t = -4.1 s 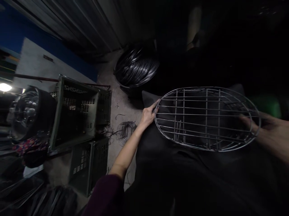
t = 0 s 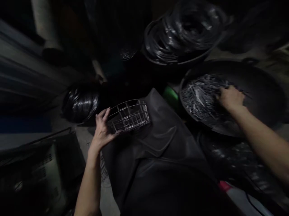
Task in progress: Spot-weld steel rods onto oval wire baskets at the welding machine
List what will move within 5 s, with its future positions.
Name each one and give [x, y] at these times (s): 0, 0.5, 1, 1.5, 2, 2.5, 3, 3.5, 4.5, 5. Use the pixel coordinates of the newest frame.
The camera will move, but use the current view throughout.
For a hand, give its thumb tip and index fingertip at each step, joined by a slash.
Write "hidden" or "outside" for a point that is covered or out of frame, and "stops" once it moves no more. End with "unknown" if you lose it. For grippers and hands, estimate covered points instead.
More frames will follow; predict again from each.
oval wire basket: [128, 117] [129, 121] [127, 123] [111, 110] [109, 99] [105, 94] [105, 94] [106, 90] [101, 90] [102, 87]
short steel rod: hidden hidden [121, 132] [107, 112] [106, 99] [99, 94] [95, 93] [99, 89] hidden hidden
left hand: [126, 130]/[112, 107] [125, 140]/[112, 114] [125, 137]/[110, 112] [115, 125]/[105, 111] [114, 114]/[102, 97] [112, 108]/[100, 91] [109, 105]/[97, 89] [106, 98]/[94, 83] [86, 82]/[68, 63] [81, 75]/[85, 72]

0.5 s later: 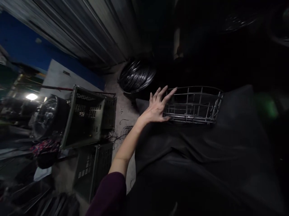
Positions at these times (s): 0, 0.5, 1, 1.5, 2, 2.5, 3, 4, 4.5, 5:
oval wire basket: [192, 106] [188, 107] [179, 87] [183, 73] [183, 65] [186, 65] [185, 62] [178, 61] [180, 57] [180, 60]
short steel rod: hidden [178, 112] [175, 86] [180, 72] [178, 63] [177, 60] [180, 57] hidden hidden hidden
left hand: [174, 122]/[173, 91] [175, 120]/[173, 89] [173, 104]/[170, 85] [178, 92]/[175, 69] [179, 85]/[176, 61] [177, 80]/[174, 58] [177, 72]/[173, 51] [168, 46]/[159, 20] [164, 38]/[168, 35] [167, 38]/[165, 32]

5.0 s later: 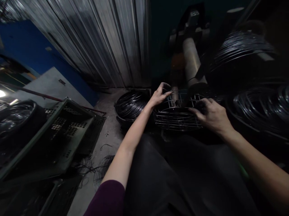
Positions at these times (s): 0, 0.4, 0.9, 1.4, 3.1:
oval wire basket: [182, 110] [181, 108] [181, 109] [173, 121] [184, 119]
short steel rod: hidden hidden hidden [206, 144] [184, 114]
left hand: [172, 92]/[171, 87] [170, 91]/[168, 84] [163, 120]/[154, 97] [162, 133]/[154, 105] [176, 131]/[176, 108]
right hand: [190, 106]/[195, 105] [198, 104]/[199, 105] unknown

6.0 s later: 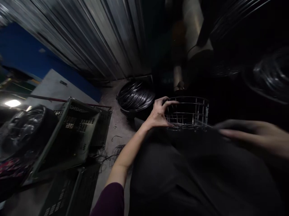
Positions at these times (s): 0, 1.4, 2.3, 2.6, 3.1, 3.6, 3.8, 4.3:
oval wire basket: [183, 113] [184, 103] [183, 100] [181, 94] [179, 94] [177, 103] [175, 108] [184, 107]
short steel rod: [205, 125] [186, 97] [188, 93] hidden hidden hidden hidden hidden
short steel rod: hidden hidden hidden hidden hidden [208, 120] [177, 113] [185, 115]
left hand: [178, 128]/[177, 103] [178, 117]/[179, 94] [178, 106]/[177, 84] [176, 97]/[174, 76] [166, 105]/[155, 81] [165, 115]/[153, 90] [169, 124]/[168, 98] [180, 125]/[183, 99]
right hand: [207, 125]/[206, 126] [195, 109]/[188, 107] [192, 96]/[194, 94] [188, 85]/[196, 85] [248, 110]/[233, 114] [213, 130]/[210, 119] [177, 113]/[179, 115] [188, 124]/[188, 119]

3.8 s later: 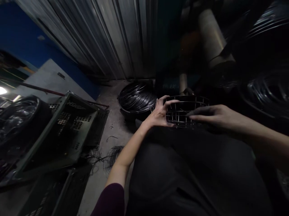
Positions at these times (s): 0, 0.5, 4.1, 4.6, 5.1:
oval wire basket: [182, 112] [190, 111] hidden [195, 120] [197, 118]
short steel rod: [186, 116] [195, 119] hidden hidden hidden
left hand: [175, 127]/[177, 101] [186, 128]/[190, 104] unknown
right hand: [189, 116]/[187, 118] [200, 127]/[195, 122] outside unknown

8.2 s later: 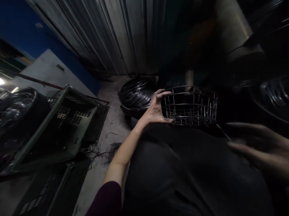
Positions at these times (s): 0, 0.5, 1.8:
oval wire basket: [188, 106] [193, 113] [204, 110]
short steel rod: hidden [198, 110] [205, 103]
left hand: [175, 123]/[170, 93] [183, 129]/[188, 103] [186, 124]/[195, 100]

